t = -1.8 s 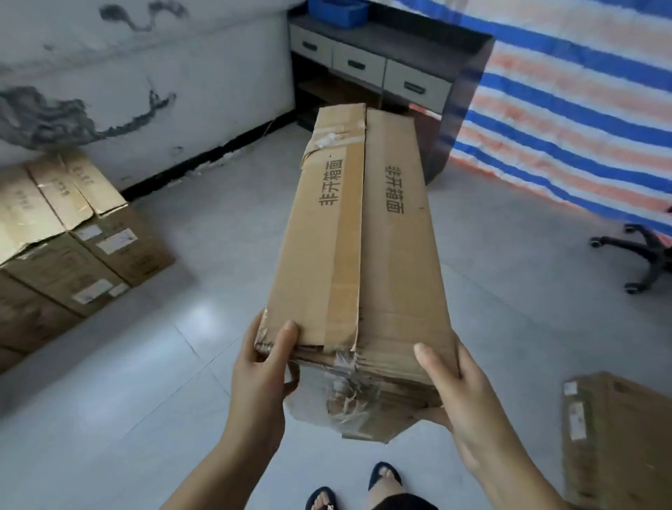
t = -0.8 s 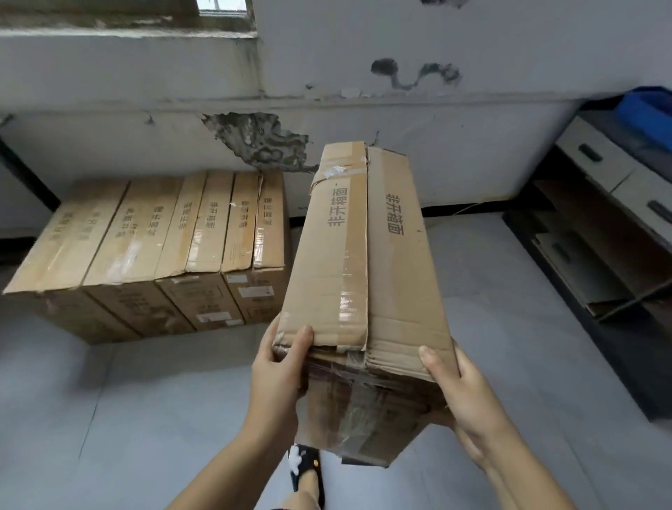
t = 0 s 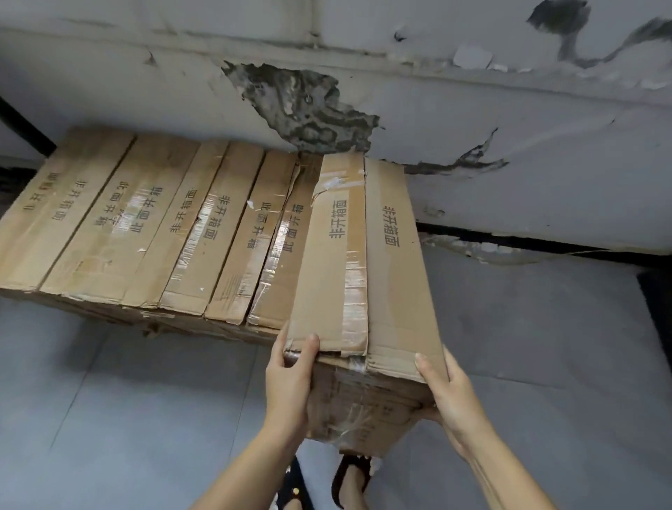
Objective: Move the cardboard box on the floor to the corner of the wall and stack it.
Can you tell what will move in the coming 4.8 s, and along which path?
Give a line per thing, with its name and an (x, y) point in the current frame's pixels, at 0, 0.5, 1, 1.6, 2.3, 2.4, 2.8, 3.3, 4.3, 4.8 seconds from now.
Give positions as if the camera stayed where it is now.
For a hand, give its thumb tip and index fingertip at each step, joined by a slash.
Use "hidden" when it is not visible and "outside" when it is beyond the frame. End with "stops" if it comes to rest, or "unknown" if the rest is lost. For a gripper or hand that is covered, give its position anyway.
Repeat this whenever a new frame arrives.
narrow cardboard box with torn tape: (364, 284) (358, 288) (349, 258) stops
left hand: (317, 337)/(297, 317) (315, 336)/(295, 325) (313, 323)/(321, 330) (285, 310)/(290, 299) (307, 436)/(322, 362) (293, 416)/(321, 339) (232, 394)/(272, 371) outside unknown
right hand: (411, 354)/(414, 333) (383, 349)/(391, 331) (366, 324)/(375, 313) (372, 333)/(381, 294) (463, 473)/(511, 411) (444, 470)/(498, 412) outside unknown

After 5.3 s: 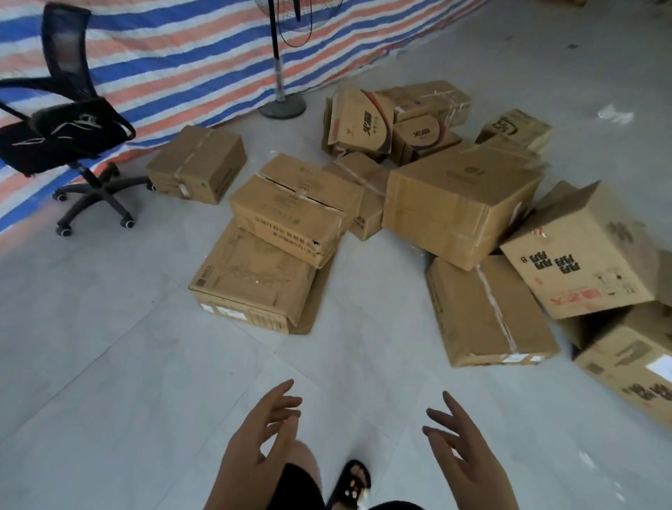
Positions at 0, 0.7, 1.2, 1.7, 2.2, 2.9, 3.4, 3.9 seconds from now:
wide cardboard box with green logos: (296, 207) (296, 207) (296, 207) (296, 207) (299, 203) (314, 173) (326, 191) (352, 321)
left hand: (299, 423)/(306, 385) (347, 165)/(349, 147) (352, 147)/(346, 136) (323, 212)/(313, 218) (312, 234)/(307, 246) (327, 183)/(324, 190) (396, 190)/(394, 187) (524, 346)/(516, 363)
right hand: (426, 440)/(435, 398) (418, 164)/(421, 161) (405, 138)/(398, 131) (363, 167)/(362, 168) (349, 179)/(348, 184) (359, 119)/(353, 119) (362, 110)/(351, 115) (358, 184)/(340, 184)

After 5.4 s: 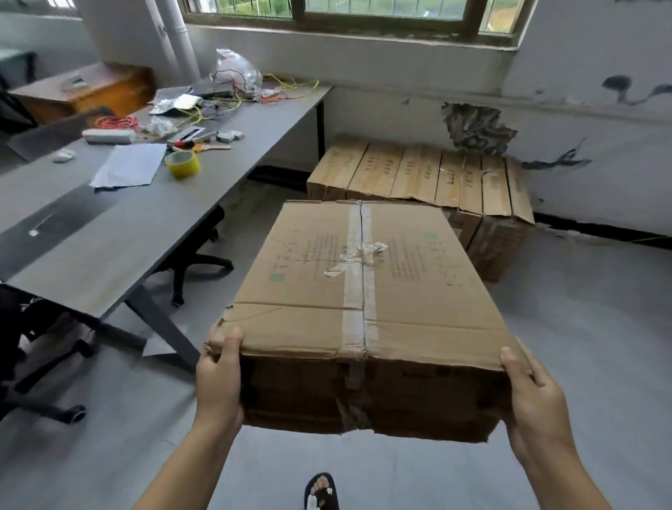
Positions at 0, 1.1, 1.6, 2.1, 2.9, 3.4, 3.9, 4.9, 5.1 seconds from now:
wide cardboard box with green logos: (362, 310) (361, 170) (361, 158) (359, 174) (359, 153) (358, 157) (358, 157) hidden hidden
left hand: (237, 324)/(235, 320) (301, 122)/(302, 121) (313, 103)/(311, 107) (315, 133)/(310, 135) (327, 112)/(321, 113) (329, 86)/(337, 78) (362, 117)/(376, 108) (472, 313)/(493, 321) (529, 404)/(563, 429)
right hand: (507, 347)/(507, 333) (409, 128)/(415, 130) (394, 114)/(401, 118) (384, 151)/(391, 152) (370, 116)/(380, 116) (360, 107)/(371, 96) (367, 152)/(386, 128) (370, 369)/(388, 367) (401, 455)/(430, 476)

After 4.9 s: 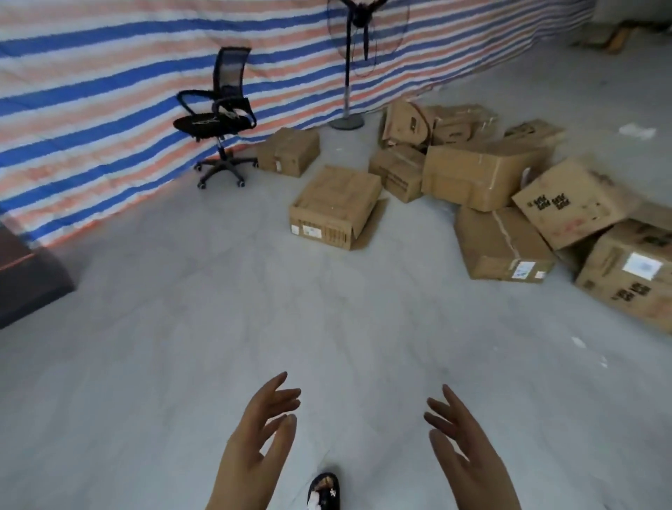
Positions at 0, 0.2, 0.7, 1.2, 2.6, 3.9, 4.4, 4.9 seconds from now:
narrow cardboard box with line drawing: (336, 206) (336, 206) (336, 206) (336, 206) (336, 199) (328, 163) (321, 133) (285, 108)
left hand: (291, 428)/(300, 387) (315, 330)/(325, 298) (370, 210)/(379, 182) (351, 160)/(355, 142) (350, 227)/(354, 223) (332, 183)/(327, 185) (315, 145)/(311, 146) (291, 119)/(281, 124)
right hand: (425, 437)/(435, 395) (419, 356)/(428, 315) (447, 223)/(448, 203) (404, 178)/(406, 165) (357, 243)/(358, 244) (353, 175)/(354, 174) (343, 138)/(342, 135) (318, 105)/(317, 108)

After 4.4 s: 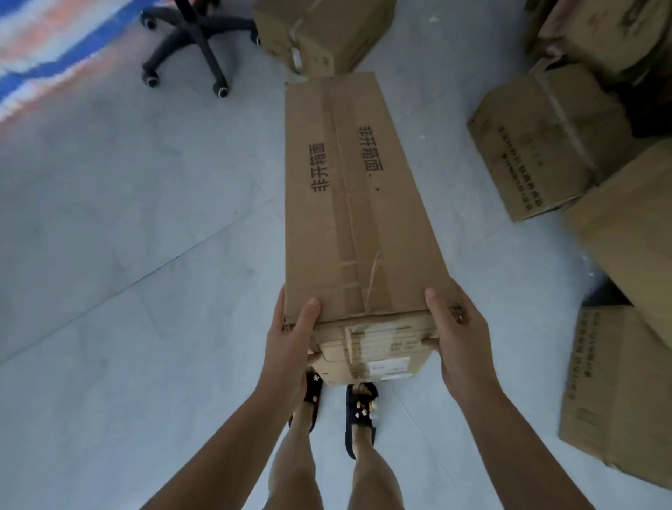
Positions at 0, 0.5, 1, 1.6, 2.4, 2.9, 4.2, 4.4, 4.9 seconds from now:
narrow cardboard box with line drawing: (357, 221) (20, 437) hidden hidden outside outside outside outside outside
left hand: (317, 300)/(308, 277) outside unknown
right hand: (428, 288)/(429, 273) outside/(293, 424) unknown

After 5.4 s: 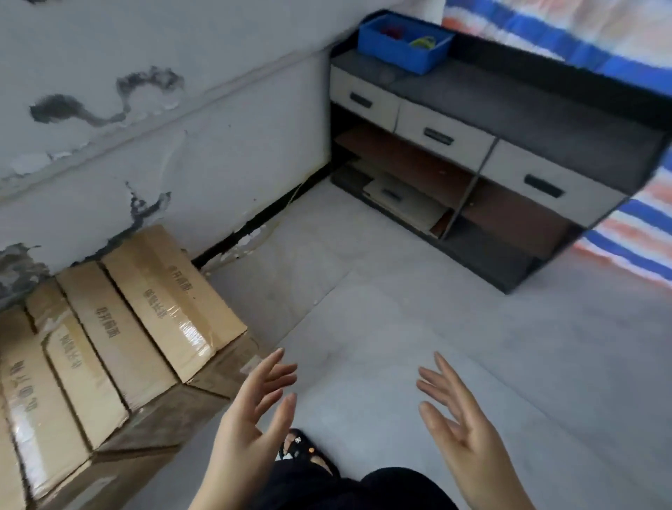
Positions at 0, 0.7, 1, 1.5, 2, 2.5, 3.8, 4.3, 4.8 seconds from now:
left hand: (295, 408)/(295, 356) outside unknown
right hand: (416, 402)/(430, 356) outside unknown

